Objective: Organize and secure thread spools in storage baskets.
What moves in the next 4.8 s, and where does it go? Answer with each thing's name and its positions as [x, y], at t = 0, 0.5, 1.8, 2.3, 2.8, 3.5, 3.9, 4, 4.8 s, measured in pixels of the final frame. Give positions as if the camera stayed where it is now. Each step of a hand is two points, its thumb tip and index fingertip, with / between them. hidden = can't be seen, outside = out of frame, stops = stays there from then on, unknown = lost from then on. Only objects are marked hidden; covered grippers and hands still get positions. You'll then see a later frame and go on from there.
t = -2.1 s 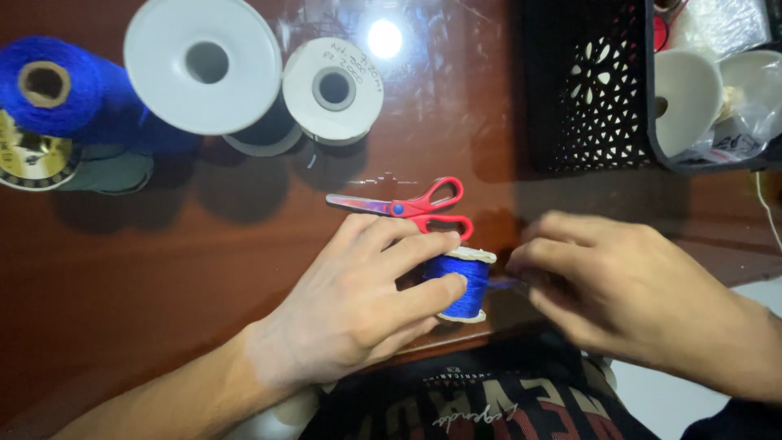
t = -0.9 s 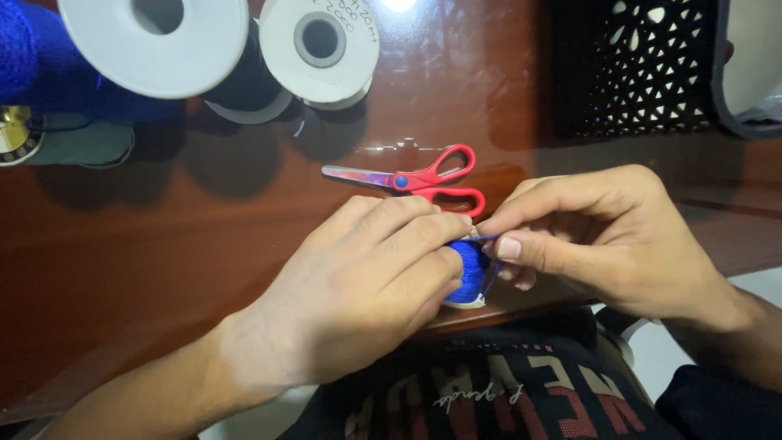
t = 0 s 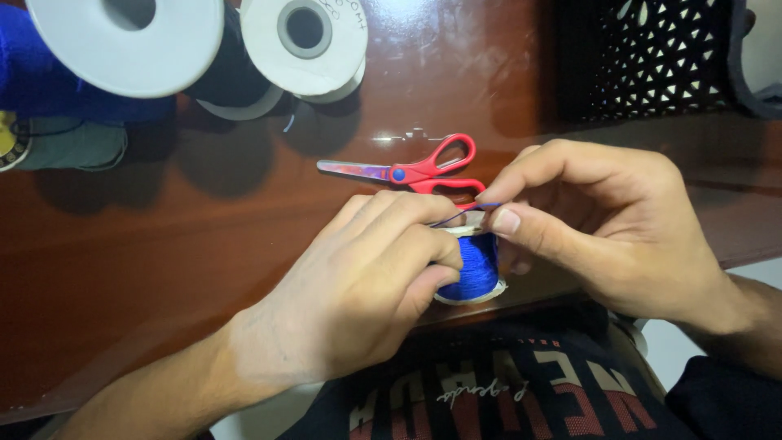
small white spool of blue thread: [467, 260] [467, 259] [465, 260] [458, 253] stops
left hand: [442, 285]/[453, 257] [447, 295]/[458, 251] [446, 295]/[451, 280] [421, 301]/[437, 275] [442, 285]/[434, 270] [430, 287]/[428, 264] [435, 293]/[457, 254] [446, 287]/[455, 255] [458, 274]/[450, 241]
right hand: [507, 221]/[488, 205] [503, 220]/[485, 201] [491, 226]/[475, 209] [516, 232]/[508, 231] [521, 242]/[512, 242] [522, 240]/[516, 249] [519, 240]/[519, 249] [514, 243]/[516, 248] [512, 256]/[508, 257]

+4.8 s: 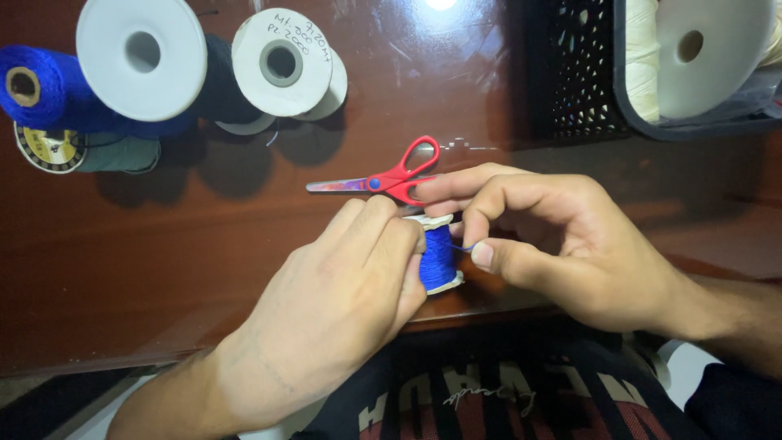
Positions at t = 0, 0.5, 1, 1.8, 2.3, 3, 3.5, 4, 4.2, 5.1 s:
small white spool of blue thread: [433, 254] [431, 262] [428, 267] stops
left hand: [433, 276]/[423, 245] [424, 284]/[409, 255] [404, 282]/[399, 259] [399, 285]/[393, 256] [403, 284]/[396, 256] [405, 281]/[398, 253] [405, 280]/[398, 251] [404, 283]/[398, 255] [402, 283]/[396, 257] [404, 281]/[401, 251]
right hand: [481, 259]/[479, 260] [477, 260]/[474, 264] [464, 267]/[451, 259] [433, 228]/[422, 212] [420, 218]/[419, 164] [430, 227]/[424, 153] [421, 226]/[427, 144] [431, 221]/[429, 113] [432, 211]/[422, 95] [423, 234]/[389, 93]

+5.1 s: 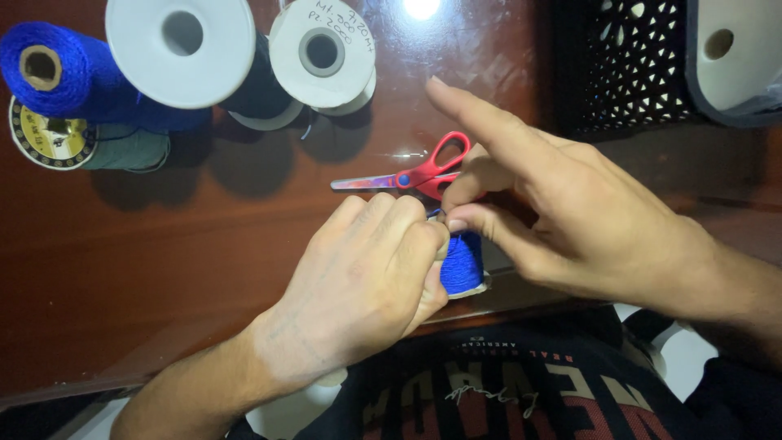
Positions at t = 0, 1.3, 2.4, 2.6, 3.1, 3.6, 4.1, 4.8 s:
small white spool of blue thread: [457, 258] [444, 252] [437, 251] [440, 252] [439, 255] [427, 265] [429, 261] [438, 259]
red-handled scissors: [413, 178] [413, 178] [415, 183] [423, 184] [430, 171] [419, 180] stops
left hand: [436, 275]/[438, 244] [434, 246]/[394, 209] [418, 240]/[427, 138] [419, 243]/[437, 136] [413, 242]/[422, 186] [424, 286]/[439, 255] [428, 313]/[446, 235] [438, 303]/[436, 242]
right hand: [459, 226]/[439, 79] [504, 280]/[453, 246] [477, 250]/[462, 231] [486, 257]/[465, 233] [506, 270]/[484, 246] [525, 282]/[535, 267] [572, 297]/[586, 285] [525, 259]/[517, 233]

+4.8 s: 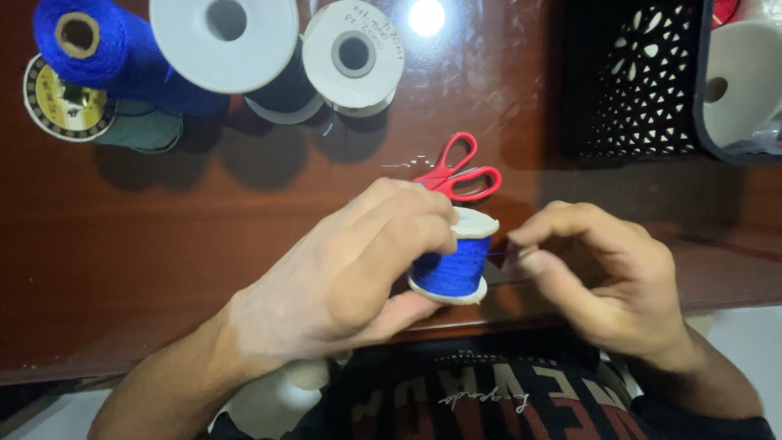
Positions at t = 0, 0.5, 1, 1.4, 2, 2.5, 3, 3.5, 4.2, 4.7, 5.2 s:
small white spool of blue thread: [452, 258] [464, 261] [466, 262] [463, 263] [448, 266] [443, 269] [443, 270] [443, 272] stops
left hand: [447, 302]/[454, 240] [442, 311]/[467, 248] [450, 305]/[464, 235] [466, 318]/[473, 242] [441, 283]/[434, 260] [434, 289]/[435, 252] [433, 288]/[428, 264] [429, 298]/[425, 270] [434, 293]/[425, 269] [432, 299]/[426, 276] [432, 300]/[429, 273]
right hand: [527, 267]/[521, 242] [533, 284]/[525, 252] [522, 276]/[522, 257] [504, 282]/[505, 258] [483, 287]/[484, 267] [468, 300]/[474, 278] [471, 294]/[477, 276] [469, 301]/[475, 278] [469, 291]/[469, 266] [455, 277]/[462, 251] [454, 296]/[453, 269]

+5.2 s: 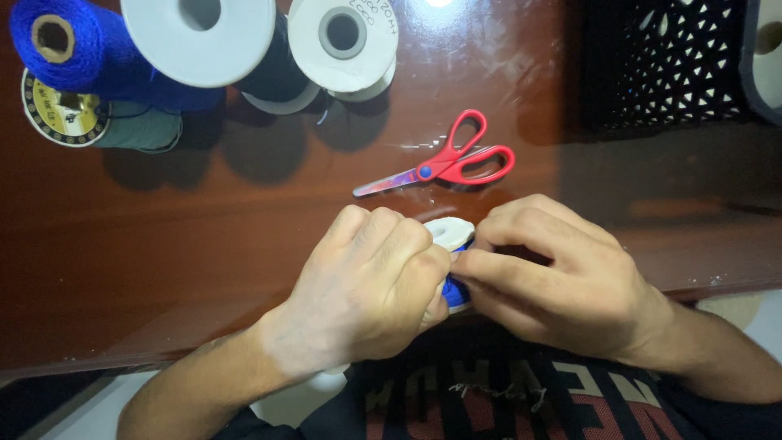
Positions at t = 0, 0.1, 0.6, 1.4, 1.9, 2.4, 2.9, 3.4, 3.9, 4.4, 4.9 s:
small white spool of blue thread: [450, 266] [449, 267] [449, 273] [442, 277] [434, 274] [447, 270] stops
left hand: [439, 290]/[434, 262] [441, 291]/[433, 265] [439, 287]/[430, 265] [437, 295]/[426, 271] [424, 290]/[419, 267] [427, 306]/[429, 273] [432, 305]/[437, 270] [425, 302]/[433, 272] [444, 295]/[430, 259] [457, 321]/[437, 243] [457, 327]/[426, 272]
right hand: [463, 286]/[460, 258] [460, 287]/[457, 260] [454, 284]/[454, 258] [462, 271]/[449, 253] [452, 263]/[446, 253] [481, 271]/[465, 242] [466, 278]/[457, 249] [471, 297]/[462, 259] [467, 267]/[462, 241] [493, 248]/[471, 234] [529, 249]/[530, 239]

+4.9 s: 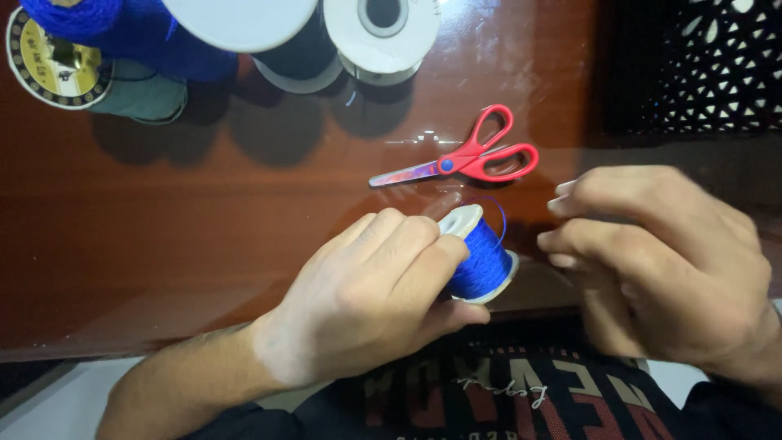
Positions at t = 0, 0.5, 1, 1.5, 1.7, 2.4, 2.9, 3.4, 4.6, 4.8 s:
small white spool of blue thread: [477, 255] [479, 257] [463, 251] [464, 246] [464, 242] [456, 243] [469, 249] [471, 246] [491, 259] [487, 254]
left hand: [481, 318]/[454, 260] [472, 324]/[466, 253] [473, 305]/[471, 224] [461, 304]/[468, 229] [451, 304]/[467, 227] [458, 306]/[464, 264] [471, 323]/[465, 265] [470, 308]/[463, 253] [468, 307]/[489, 215] [467, 308]/[482, 218]
right hand: [556, 242]/[562, 231] [554, 241]/[540, 194] [543, 266]/[530, 229] [486, 304]/[473, 254] [490, 307]/[469, 266] [512, 248]/[504, 230] [552, 261]/[533, 228] [511, 261]/[519, 235] [534, 247]/[539, 223] [530, 255]/[529, 224]

